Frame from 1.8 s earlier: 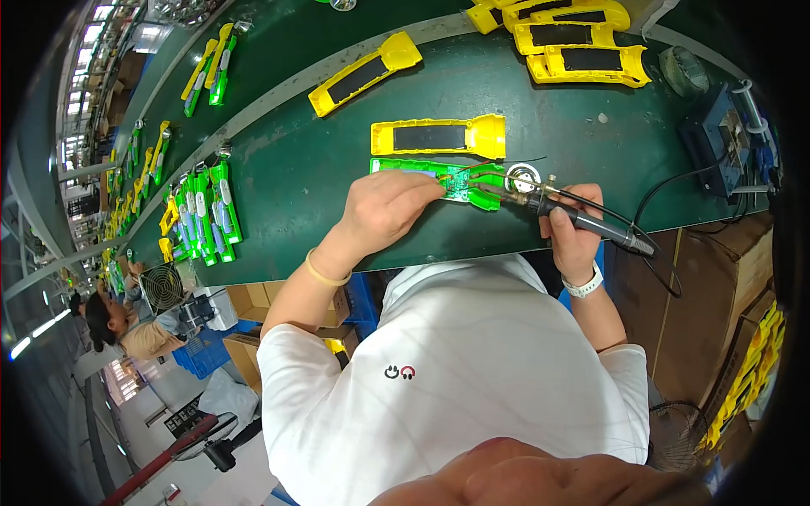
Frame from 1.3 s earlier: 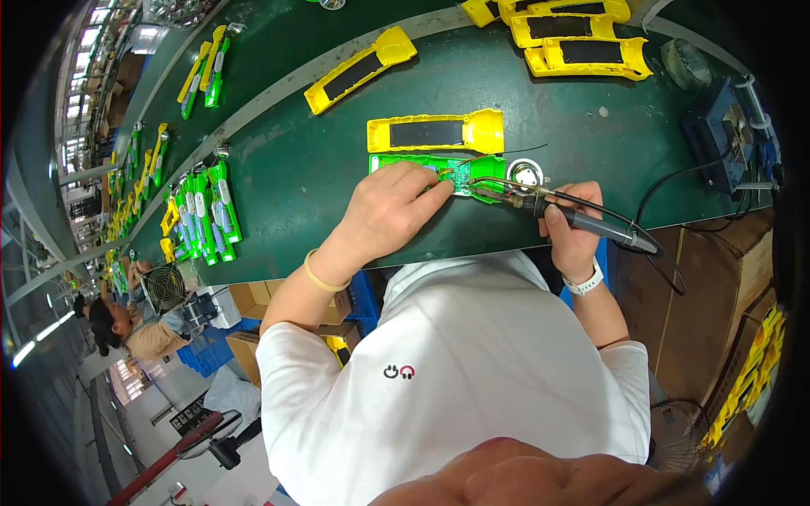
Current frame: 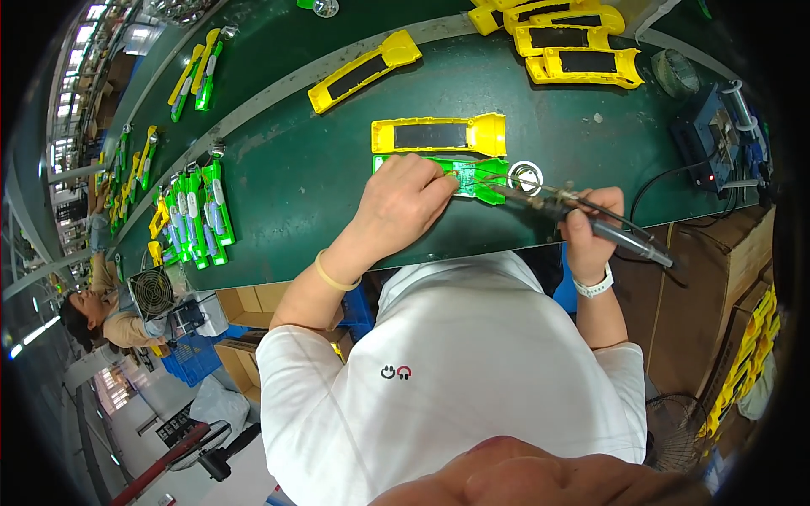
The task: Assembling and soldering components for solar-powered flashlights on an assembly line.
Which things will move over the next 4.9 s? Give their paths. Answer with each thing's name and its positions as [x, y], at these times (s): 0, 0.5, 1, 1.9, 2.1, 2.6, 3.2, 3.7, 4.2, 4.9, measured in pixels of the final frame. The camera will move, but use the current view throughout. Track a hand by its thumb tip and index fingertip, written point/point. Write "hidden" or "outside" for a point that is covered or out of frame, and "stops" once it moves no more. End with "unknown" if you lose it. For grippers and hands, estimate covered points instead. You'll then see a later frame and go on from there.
soldering iron with solder feeder: [580, 220] [565, 216] [542, 168] [558, 173] [554, 168] [552, 168] [544, 142] [545, 142] [547, 145] [490, 155]
green flashlight body with battery and reflector: [442, 176] [442, 175] [441, 174] [405, 179] [405, 178] [407, 178] stops
yellow flashlight shell with solar panel: [438, 135] [438, 135] [438, 135] [436, 145] [437, 144] [437, 144] [435, 146] [439, 147] [441, 146] [413, 140]
left hand: [445, 193]/[448, 188] [444, 193]/[450, 186] [483, 188]/[485, 173] [442, 170]/[447, 162] [444, 168]/[447, 160] [443, 168]/[450, 159] [446, 166]/[451, 158] [448, 169]/[450, 162] [417, 166]/[412, 152] [389, 147]/[393, 146]
right hand: [568, 213]/[585, 204] [554, 208]/[567, 201] [594, 177]/[561, 144] [543, 167]/[558, 161] [534, 164]/[551, 158] [528, 167]/[544, 159] [537, 135]/[544, 127] [534, 137]/[541, 128] [531, 142]/[543, 134] [470, 158]/[490, 148]

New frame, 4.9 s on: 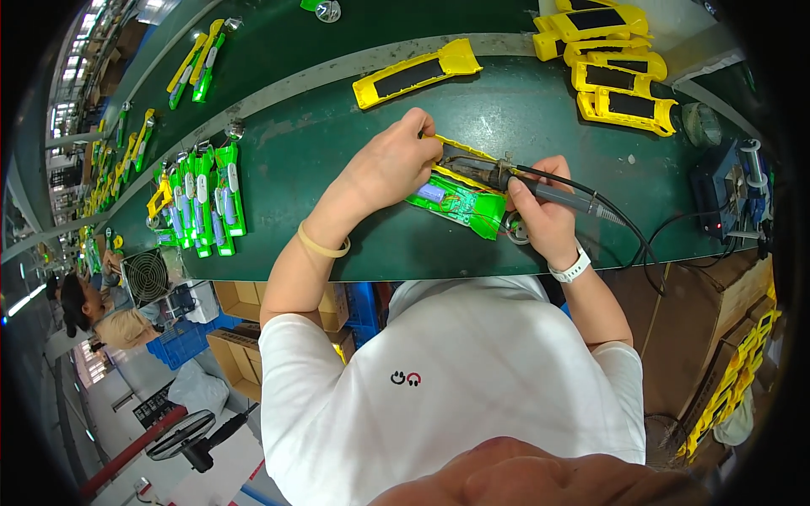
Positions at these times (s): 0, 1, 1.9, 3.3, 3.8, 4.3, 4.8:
soldering iron with solder feeder: [529, 186] [527, 67] [611, 179] [552, 130] [634, 185] [578, 189] [568, 195]
green flashlight body with battery and reflector: [448, 201] [448, 201] [408, 138] [364, 41] stops
yellow flashlight shell with solar panel: [466, 163] [492, 175] [415, 113] [382, 20] stops
yellow flashlight shell with solar panel: [415, 75] [433, 78] [534, 136] [462, 128] [469, 117] stops
green flashlight body with battery and reflector: hidden hidden outside [441, 199] [449, 165] [455, 162] [455, 159]
left hand: [428, 161]/[433, 160] [435, 159]/[438, 157] [387, 151]/[383, 118] [455, 204]/[447, 175] [384, 187]/[391, 156] [444, 179]/[465, 161] [450, 177]/[458, 171]
right hand: [510, 186]/[529, 178] [520, 58]/[510, 53] [619, 186]/[615, 169] [550, 120]/[544, 113] [646, 190]/[637, 173] [569, 184]/[578, 175] [551, 192]/[563, 185]

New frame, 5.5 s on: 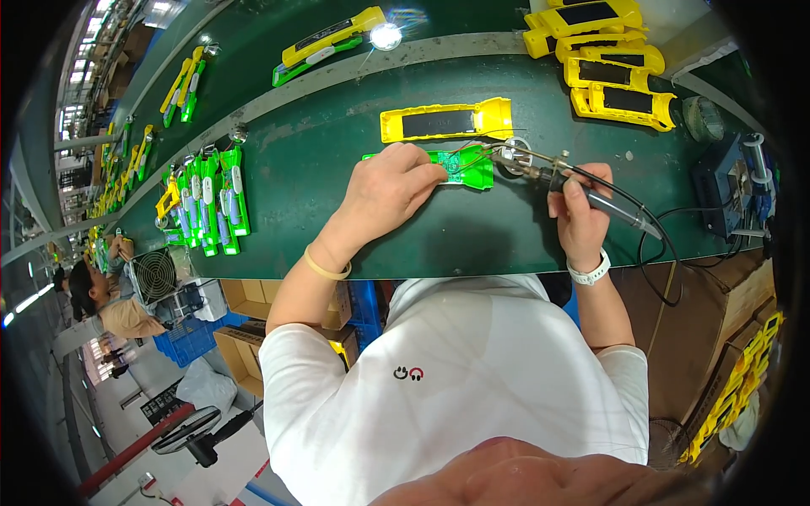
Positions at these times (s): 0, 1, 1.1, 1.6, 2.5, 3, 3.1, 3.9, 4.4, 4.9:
soldering iron with solder feeder: [577, 191] [572, 78] [556, 73] [542, 91] [567, 165] [585, 150] [577, 142] [568, 141] [520, 154] [512, 156]
yellow flashlight shell with solar panel: [445, 121] [445, 121] [451, 121] [455, 125] [462, 147] [465, 146] [467, 146] [473, 148] [451, 142] [446, 143]
left hand: [434, 184]/[438, 177] [494, 164]/[500, 145] [489, 152]/[490, 135] [479, 152]/[476, 144] [469, 155]/[467, 158] [469, 152]/[467, 155] [470, 153]/[468, 154] [442, 152]/[435, 143] [417, 144]/[420, 140] [420, 142]/[419, 142]
right hand: [567, 184]/[576, 177] [557, 64]/[560, 63] [543, 62]/[543, 59] [532, 82]/[532, 80] [550, 161]/[564, 155] [572, 147]/[581, 140] [570, 139]/[576, 129] [554, 141]/[562, 130] [501, 154]/[518, 143] [494, 158]/[510, 146]

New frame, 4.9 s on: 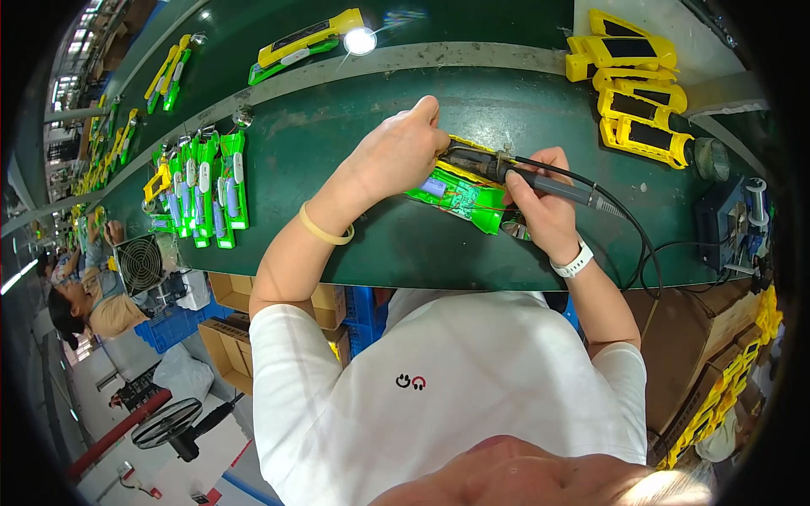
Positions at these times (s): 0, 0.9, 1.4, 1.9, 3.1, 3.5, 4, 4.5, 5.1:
soldering iron with solder feeder: [529, 178] [662, 170] [660, 138] [633, 159] [631, 168] [647, 174] [585, 210] [613, 255] [588, 265]
yellow flashlight shell with solar panel: [462, 157] [493, 171] [489, 168] [490, 175] [404, 13] stops
yellow flashlight shell with solar panel: [647, 140] [571, 152] [548, 134] [534, 148] [539, 144] [539, 144] [484, 175] stops
yellow flashlight shell with solar panel: [634, 109] [574, 125] [552, 105] [543, 106] [551, 108] [563, 98] [537, 140] stops
green flashlight body with battery and reflector: hidden outside outside outside outside [413, 29] [487, 234] [492, 230] [511, 233]
left hand: [432, 152]/[431, 152] [424, 153]/[426, 151] [422, 149]/[425, 143] [444, 139]/[447, 124] outside [374, 46]/[383, 6] [464, 239]/[466, 199] [430, 220]/[447, 204] [475, 237]/[488, 231]
right hand: [510, 179]/[527, 168] [671, 163]/[660, 139] [657, 135]/[648, 113] [639, 158]/[628, 137] [634, 174]/[628, 149] [655, 185]/[650, 155] [594, 216]/[581, 186] [616, 252]/[620, 238] [581, 257]/[592, 247]

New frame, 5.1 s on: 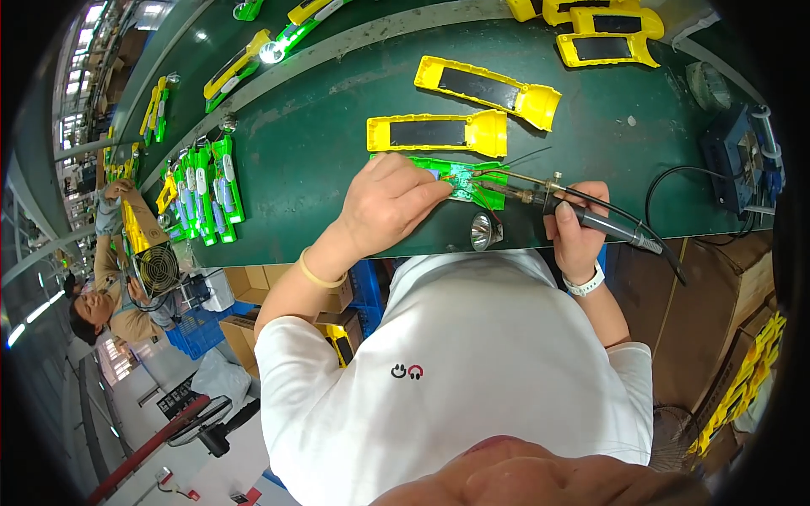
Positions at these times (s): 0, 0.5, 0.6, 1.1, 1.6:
soldering iron with solder feeder: [570, 214] [566, 220] [565, 220] [592, 187] [595, 196]
left hand: [434, 197]/[443, 189] [437, 202]/[444, 194] [437, 202]/[444, 194] [439, 198]/[444, 191] [497, 198]/[503, 191]
right hand: [558, 205]/[573, 194] [545, 216]/[563, 205] [541, 217]/[560, 206] [598, 178]/[594, 160] [614, 198]/[600, 174]

